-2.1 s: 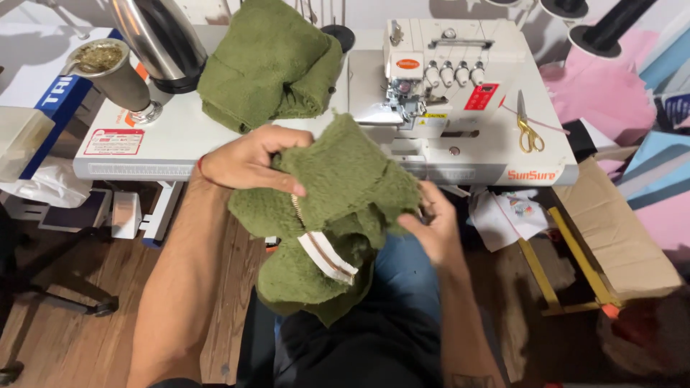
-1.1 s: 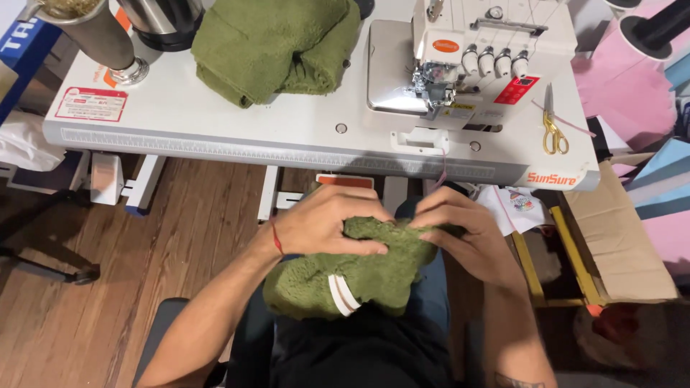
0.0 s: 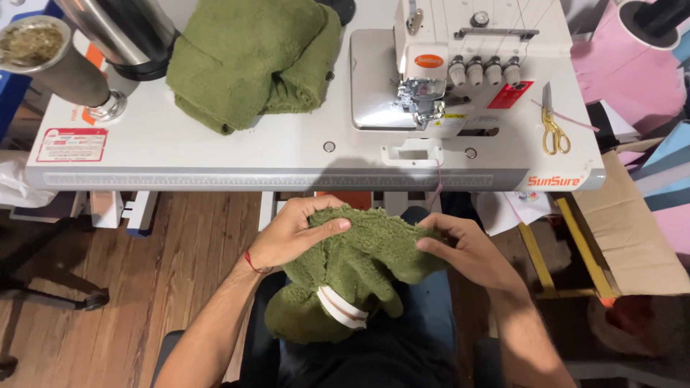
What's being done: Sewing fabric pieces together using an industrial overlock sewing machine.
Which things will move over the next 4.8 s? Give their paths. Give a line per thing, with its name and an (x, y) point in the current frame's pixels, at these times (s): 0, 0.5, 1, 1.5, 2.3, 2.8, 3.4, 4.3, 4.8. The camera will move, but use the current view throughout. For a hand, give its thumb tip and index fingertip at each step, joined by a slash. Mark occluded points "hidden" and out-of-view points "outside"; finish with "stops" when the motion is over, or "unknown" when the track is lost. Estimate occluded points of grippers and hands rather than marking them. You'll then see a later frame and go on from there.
green fleece garment with zipper: (350, 267) (354, 255) (407, 246) (424, 291) (399, 259) (390, 256) (400, 260) (363, 178) (356, 181)
left hand: (349, 229)/(352, 222) (331, 221)/(335, 213) (479, 350)/(457, 292) (432, 245)/(422, 235) (343, 182)/(351, 185) (318, 181)/(328, 178) (349, 175)/(351, 171) (393, 104)/(389, 93) (384, 109)/(383, 104)
right hand: (418, 246)/(419, 238) (423, 223)/(424, 207) (429, 202)/(435, 184) (459, 232)/(456, 212) (435, 279)/(453, 249) (437, 282)/(440, 247) (455, 290)/(458, 271) (390, 208)/(384, 196) (382, 219)/(385, 205)

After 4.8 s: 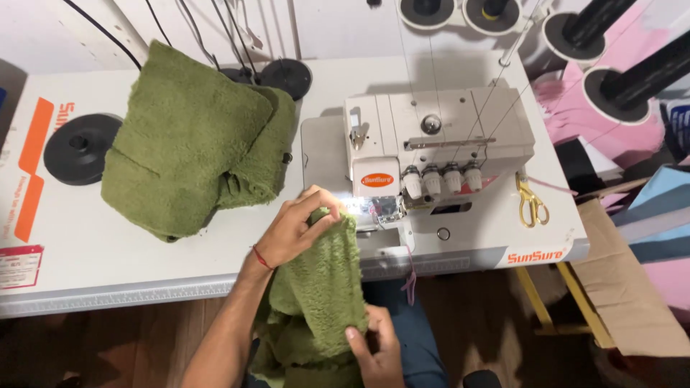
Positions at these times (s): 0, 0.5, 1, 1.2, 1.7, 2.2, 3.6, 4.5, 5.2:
green fleece garment with zipper: (315, 300) (334, 287) (338, 278) (340, 286) (345, 290) (337, 267) (334, 275) (323, 290) (319, 280)
left hand: (337, 221)/(335, 216) (350, 211)/(346, 200) (349, 200)/(342, 196) (346, 200)/(339, 196) (354, 198)/(346, 198) (347, 196)/(348, 195) (347, 201)/(344, 192) (366, 232)/(360, 205) (364, 226)/(358, 201)
right hand: (350, 330)/(353, 309) (365, 333)/(383, 302) (365, 317)/(363, 293) (368, 301)/(365, 277) (394, 249)/(386, 196) (379, 288)/(377, 276) (368, 280)/(376, 291) (367, 292)/(364, 288) (364, 292)/(361, 286)

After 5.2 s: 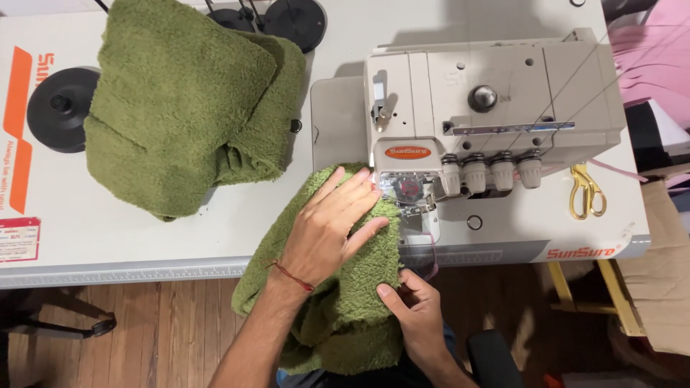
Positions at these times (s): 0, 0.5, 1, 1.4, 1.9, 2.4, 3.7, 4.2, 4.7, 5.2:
green fleece garment with zipper: (329, 278) (330, 273) (335, 271) (334, 270) (334, 269) (335, 264) (340, 255) (340, 249) stops
left hand: (383, 224)/(378, 191) (385, 216)/(376, 184) (386, 217)/(372, 183) (387, 209)/(379, 178) (389, 216)/(374, 179) (388, 212)/(374, 174) (392, 208)/(369, 129) (387, 211)/(369, 123) (385, 220)/(363, 121) (311, 256)/(263, 193)
right hand: (380, 288)/(376, 279) (381, 283)/(376, 269) (384, 281)/(381, 274) (380, 277)/(376, 264) (382, 276)/(377, 264) (383, 275)/(385, 275) (386, 259)/(394, 269) (384, 253)/(393, 263) (385, 251)/(391, 257) (389, 262)/(382, 250)

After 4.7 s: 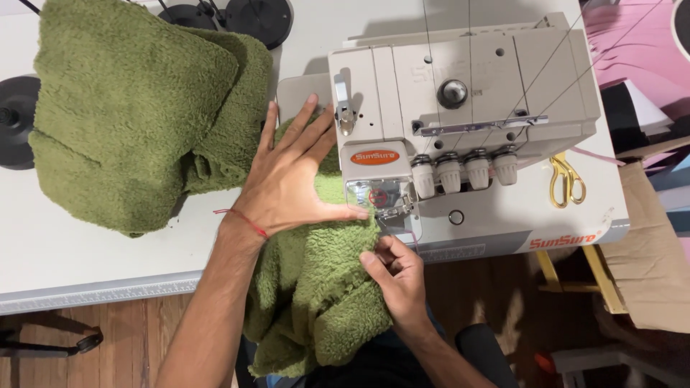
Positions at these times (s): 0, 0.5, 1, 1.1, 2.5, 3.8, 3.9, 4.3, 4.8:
green fleece garment with zipper: (315, 259) (317, 255) (290, 242) (293, 252) (285, 244) (271, 240) stops
left hand: (361, 227)/(333, 124) (287, 269)/(234, 204) (242, 201)/(238, 157) (239, 204)/(249, 168) (366, 222)/(342, 192) (362, 212)/(328, 145) (363, 220)/(334, 143) (364, 218)/(341, 140) (365, 213)/(338, 130)
right hand: (365, 257)/(371, 262) (369, 268)/(362, 256) (363, 268)/(367, 272) (356, 270)/(361, 270) (365, 264)/(356, 256) (364, 256)/(377, 250) (364, 256)/(377, 250) (367, 253)/(378, 247) (367, 248)/(378, 239)

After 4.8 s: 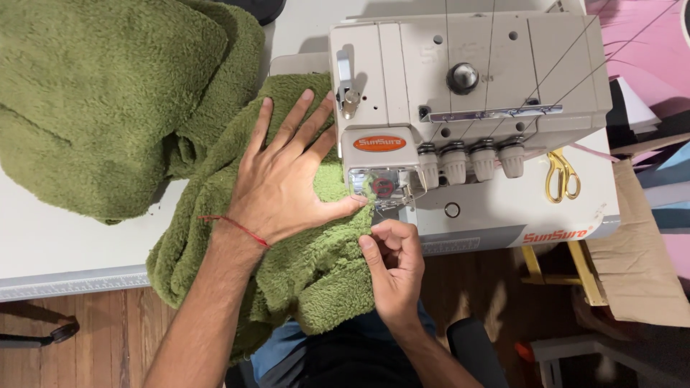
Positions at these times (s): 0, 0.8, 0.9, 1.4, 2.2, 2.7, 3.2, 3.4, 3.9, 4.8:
green fleece garment with zipper: (264, 226) (264, 223) (264, 222) (263, 212) (265, 206) (264, 203) stops
left hand: (366, 205)/(340, 115) (364, 215)/(343, 104) (364, 217)/(344, 105) (380, 293)/(356, 217) (329, 266)/(358, 217) (324, 255)/(360, 208) (318, 248)/(363, 200) (318, 250)/(362, 199) (313, 243)/(357, 192) (333, 236)/(354, 182)
right hand: (365, 241)/(377, 232) (362, 246)/(379, 227) (362, 246)/(379, 226) (384, 273)/(373, 245) (369, 235)/(368, 219) (369, 234)/(370, 224) (367, 228)/(369, 217) (366, 225)/(371, 213) (366, 219)/(369, 207) (356, 236)/(361, 199)

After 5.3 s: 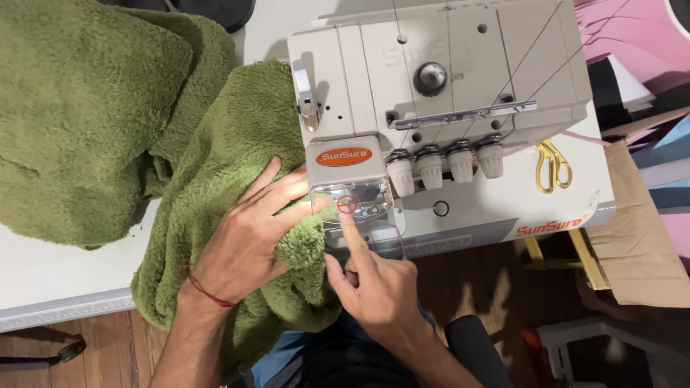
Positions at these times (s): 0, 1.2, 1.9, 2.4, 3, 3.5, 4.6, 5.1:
green fleece garment with zipper: (235, 216) (229, 217) (233, 219) (233, 225) (224, 229) (237, 238) (242, 253) (217, 278)
gold-handled scissors: (550, 158) (550, 158) (550, 158) (550, 158) (550, 158) (554, 163) (566, 255) (546, 254)
left hand: (291, 255)/(328, 197) (302, 240)/(327, 196) (300, 224)/(322, 181) (284, 220)/(300, 149) (306, 282)/(285, 196) (257, 164)/(268, 139) (233, 146)/(242, 126) (148, 209)/(153, 190)
right hand: (331, 258)/(342, 210) (313, 269)/(328, 212) (301, 263)/(323, 203) (292, 244)/(313, 212) (360, 306)/(348, 240) (555, 188)/(563, 174) (573, 268)/(569, 267) (581, 274)/(542, 244)

